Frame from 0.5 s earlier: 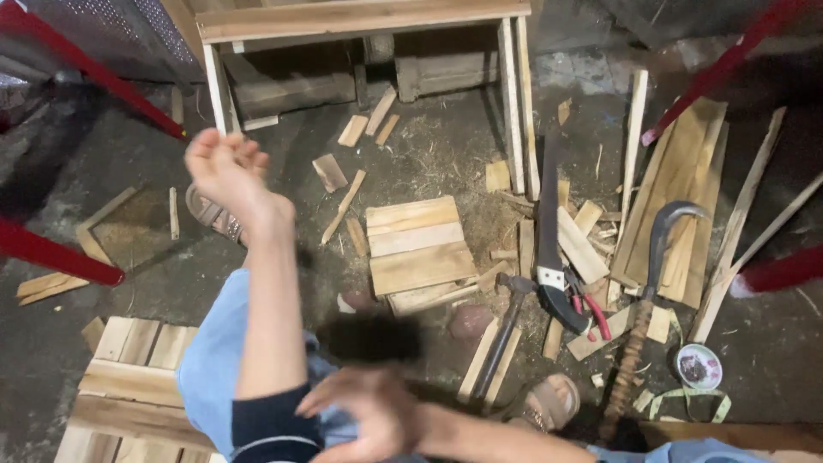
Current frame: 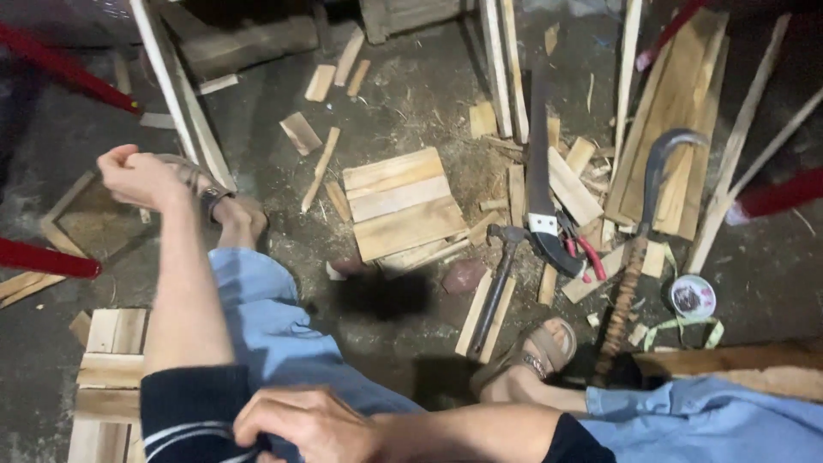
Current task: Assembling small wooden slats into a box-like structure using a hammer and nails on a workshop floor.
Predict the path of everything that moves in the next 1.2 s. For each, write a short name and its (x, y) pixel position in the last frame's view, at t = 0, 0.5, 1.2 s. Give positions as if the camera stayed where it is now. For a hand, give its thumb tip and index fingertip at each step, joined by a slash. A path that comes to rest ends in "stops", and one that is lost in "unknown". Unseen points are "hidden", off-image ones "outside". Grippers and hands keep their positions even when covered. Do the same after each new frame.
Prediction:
left hand: (137, 166)/(136, 151) (296, 155)/(303, 150) (471, 233)/(471, 232)
right hand: (267, 451)/(252, 443) (485, 250)/(486, 236) (543, 254)/(567, 248)

